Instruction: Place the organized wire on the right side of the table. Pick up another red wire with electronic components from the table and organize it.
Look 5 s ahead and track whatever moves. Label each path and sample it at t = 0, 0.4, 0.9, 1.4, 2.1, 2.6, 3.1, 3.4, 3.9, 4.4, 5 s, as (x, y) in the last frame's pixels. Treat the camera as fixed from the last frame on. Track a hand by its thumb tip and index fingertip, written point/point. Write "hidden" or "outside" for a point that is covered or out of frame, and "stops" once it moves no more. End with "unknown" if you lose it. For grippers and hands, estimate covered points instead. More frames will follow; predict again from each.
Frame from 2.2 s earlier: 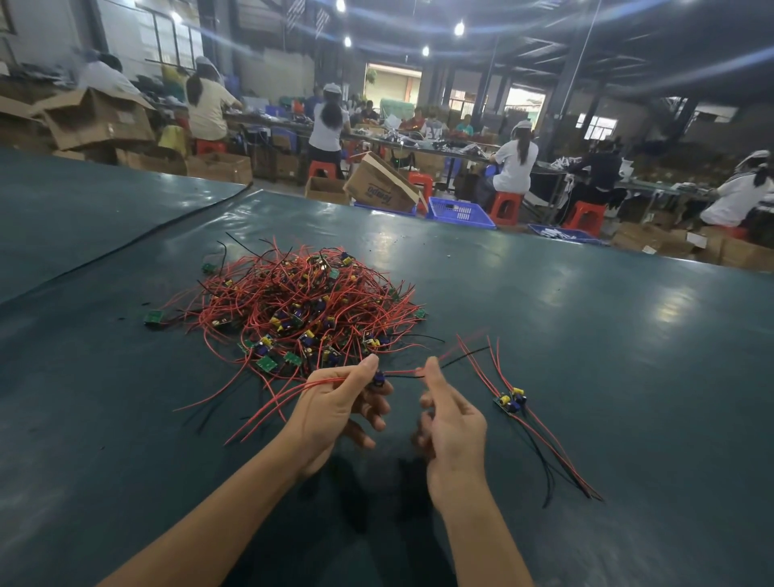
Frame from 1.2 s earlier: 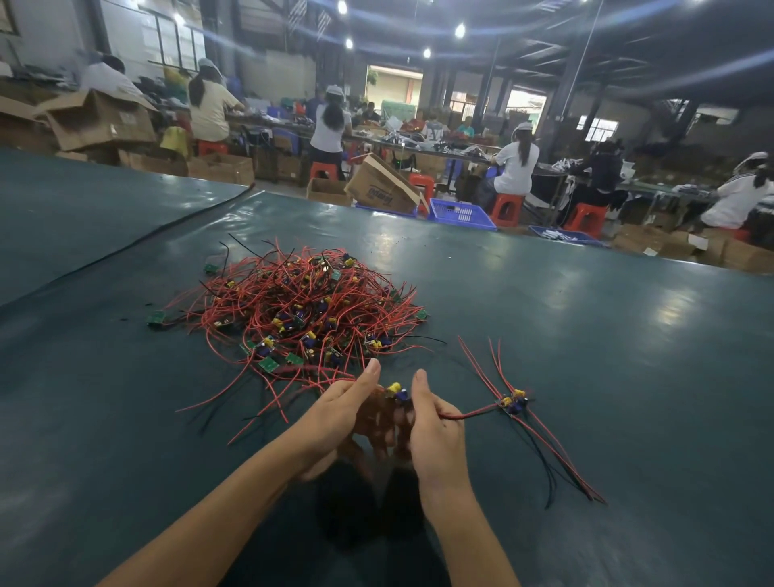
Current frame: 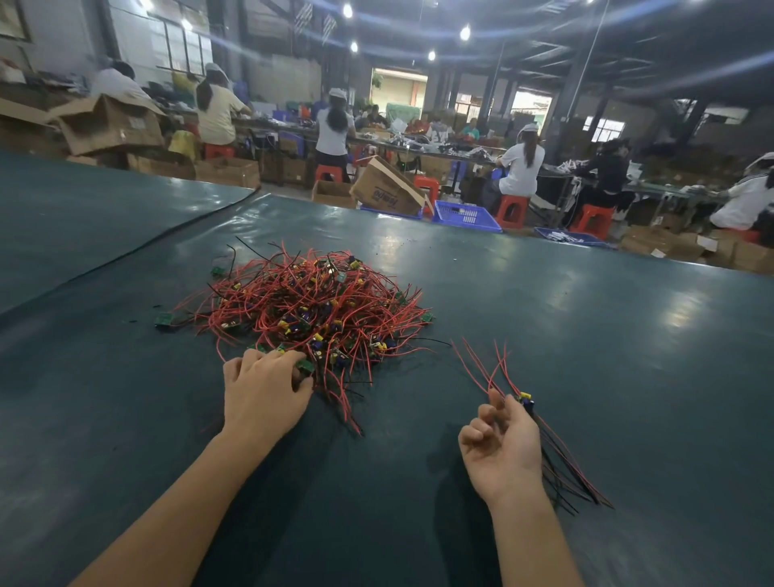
red wire with small circuit board: (305, 367) (309, 367) (311, 330) (408, 381) (408, 387) (391, 390) (389, 390) (390, 387) (389, 384) (392, 388) (375, 376)
left hand: (308, 373)/(304, 351) (309, 367)/(312, 346) (303, 340)/(315, 324) (375, 393)/(393, 391) (391, 369)/(401, 404) (381, 369)/(393, 385) (393, 365)/(403, 385) (400, 378)/(409, 401) (390, 364)/(396, 394) (394, 365)/(402, 400) (383, 356)/(395, 383)
right hand: (500, 393)/(487, 393) (475, 383)/(462, 384) (473, 384)/(457, 384) (414, 366)/(388, 383) (404, 379)/(400, 375) (401, 374)/(391, 381) (400, 376)/(383, 375) (404, 375)/(389, 371) (446, 365)/(440, 368) (469, 380)/(469, 366) (447, 361)/(423, 379)

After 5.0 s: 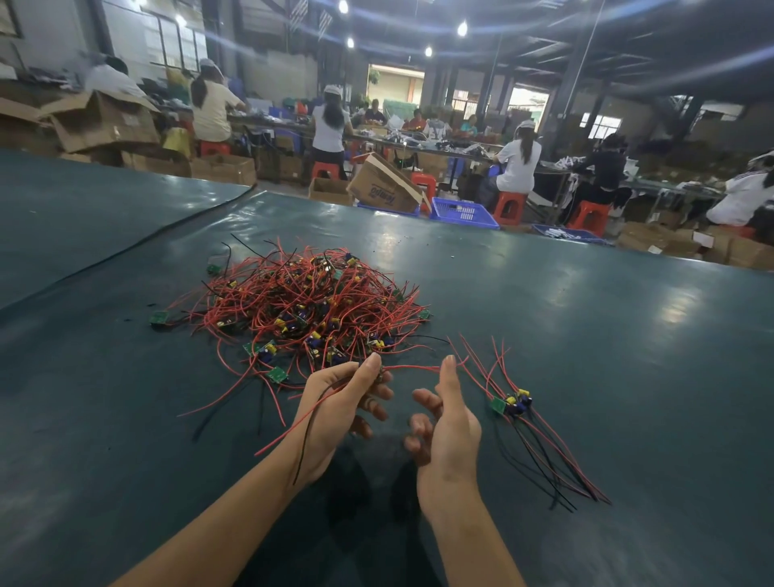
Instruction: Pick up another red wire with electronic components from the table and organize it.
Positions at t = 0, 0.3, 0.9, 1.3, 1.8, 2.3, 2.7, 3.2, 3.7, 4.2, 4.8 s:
red wire with small circuit board: (371, 374) (378, 377) (376, 378) (381, 375) (344, 356) (383, 398) (399, 392) (405, 391) (404, 392) (398, 385) (398, 391)
left hand: (380, 354)/(392, 381) (387, 360)/(395, 386) (384, 358)/(391, 392) (385, 354)/(395, 388) (339, 332)/(362, 364) (394, 370)/(369, 417) (397, 378)/(395, 410) (408, 383)/(415, 382) (405, 376)/(402, 396) (401, 371)/(397, 394) (404, 374)/(403, 397)
right hand: (445, 359)/(421, 377) (395, 365)/(381, 381) (463, 371)/(458, 377) (485, 369)/(470, 377) (502, 365)/(456, 377) (380, 380)/(367, 395) (393, 382)/(379, 399) (402, 375)/(382, 387) (401, 377)/(397, 389) (480, 368)/(486, 385) (427, 364)/(405, 373)

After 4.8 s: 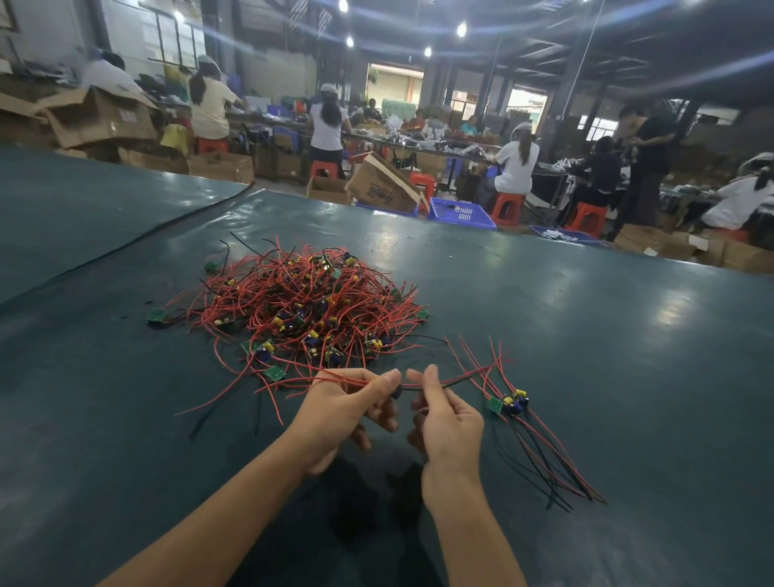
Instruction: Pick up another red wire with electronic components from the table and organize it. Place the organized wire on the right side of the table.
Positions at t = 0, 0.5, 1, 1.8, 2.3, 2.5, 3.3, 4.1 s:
red wire with small circuit board: (395, 390) (382, 382) (428, 390) (517, 398) (533, 404) stops
red wire with small circuit board: (264, 351) (264, 351) (264, 351) (281, 361) (289, 366) (289, 363) (287, 332) (411, 376)
left hand: (402, 374)/(400, 397) (388, 366)/(387, 397) (383, 362)/(392, 378) (318, 347)/(320, 347) (306, 375)/(296, 346) (302, 373)/(293, 347) (295, 341)/(294, 315) (402, 398)/(389, 411)
right hand: (424, 363)/(402, 373) (422, 359)/(399, 389) (448, 370)/(409, 407) (490, 381)/(478, 391) (497, 373)/(485, 371) (475, 372)/(461, 370) (430, 376)/(420, 380) (418, 371)/(402, 384)

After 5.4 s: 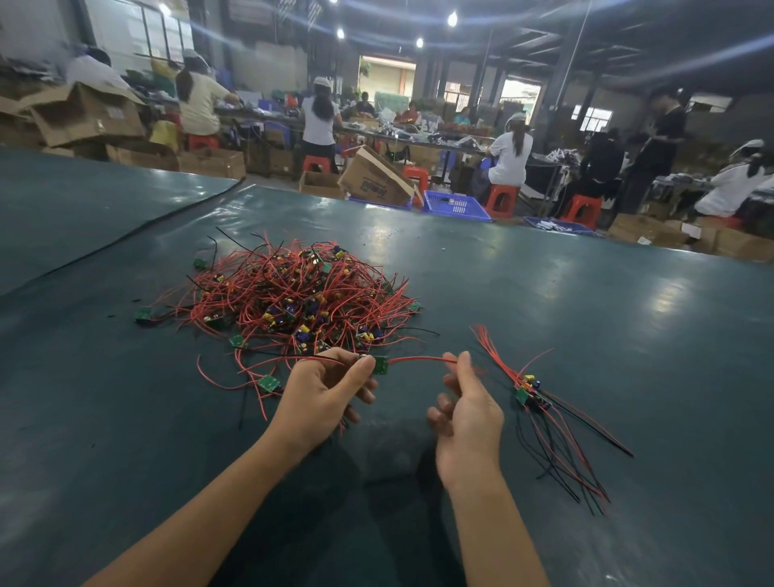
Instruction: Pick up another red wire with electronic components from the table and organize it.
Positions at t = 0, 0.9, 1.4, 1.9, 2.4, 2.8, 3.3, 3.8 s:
red wire with small circuit board: (377, 364) (365, 356) (362, 362) (387, 372) (375, 369) (378, 371) (376, 371) (380, 378)
left hand: (370, 361)/(372, 375) (355, 350)/(362, 363) (376, 369)/(380, 376) (410, 400)/(410, 398) (388, 354)/(395, 404) (392, 359)/(396, 410) (386, 359)/(384, 412) (390, 358)/(395, 417)
right hand: (453, 354)/(435, 359) (484, 349)/(463, 350) (381, 357)/(355, 382) (410, 363)/(391, 381) (445, 356)/(428, 361) (493, 355)/(472, 362) (442, 353)/(400, 373) (393, 359)/(372, 400)

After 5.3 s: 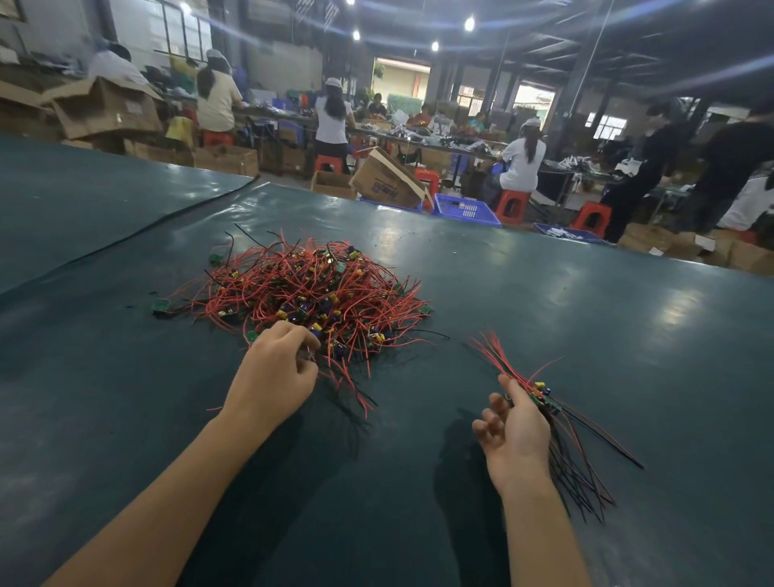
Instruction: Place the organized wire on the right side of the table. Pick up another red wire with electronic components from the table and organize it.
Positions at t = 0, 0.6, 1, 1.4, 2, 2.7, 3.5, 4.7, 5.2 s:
red wire with small circuit board: (305, 353) (362, 339) (410, 371) (424, 369) (424, 393) (390, 392) (401, 391) (382, 365) (387, 384)
left hand: (302, 360)/(314, 349) (355, 345)/(365, 346) (405, 403)/(408, 392) (390, 349)/(418, 394) (409, 363)/(427, 420) (400, 362)/(391, 388) (416, 380)/(409, 407) (384, 348)/(385, 376) (398, 368)/(393, 398)
right hand: (502, 379)/(494, 374) (417, 356)/(384, 383) (407, 357)/(381, 366) (415, 369)/(401, 359) (426, 372)/(410, 360) (412, 355)/(396, 377) (411, 366)/(392, 372) (460, 352)/(425, 368) (467, 361)/(451, 364)

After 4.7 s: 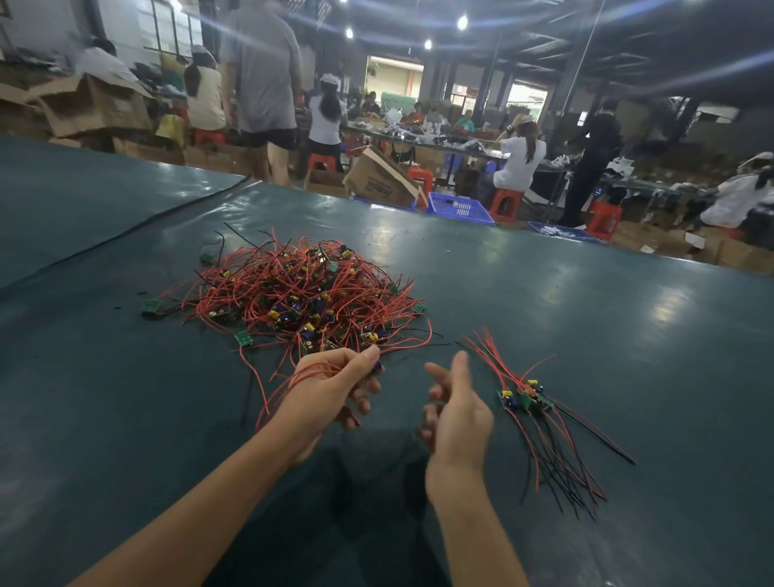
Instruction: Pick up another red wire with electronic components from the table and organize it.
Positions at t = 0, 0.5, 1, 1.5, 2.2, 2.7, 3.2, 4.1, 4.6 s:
red wire with small circuit board: (375, 367) (381, 386) (358, 355) (337, 339) (399, 363) (362, 369) stops
left hand: (377, 349)/(379, 378) (391, 370)/(387, 400) (365, 344)/(363, 360) (333, 325)/(356, 328) (382, 365)/(396, 357) (394, 354)/(396, 382) (387, 355)/(377, 403) (396, 363)/(376, 410) (389, 362)/(405, 386)
right hand: (454, 352)/(419, 369) (461, 361)/(445, 365) (464, 356)/(454, 362) (460, 355)/(423, 362) (406, 359)/(394, 368) (386, 362)/(371, 361) (399, 358)/(395, 354) (476, 367)/(476, 362) (383, 362)/(369, 365)

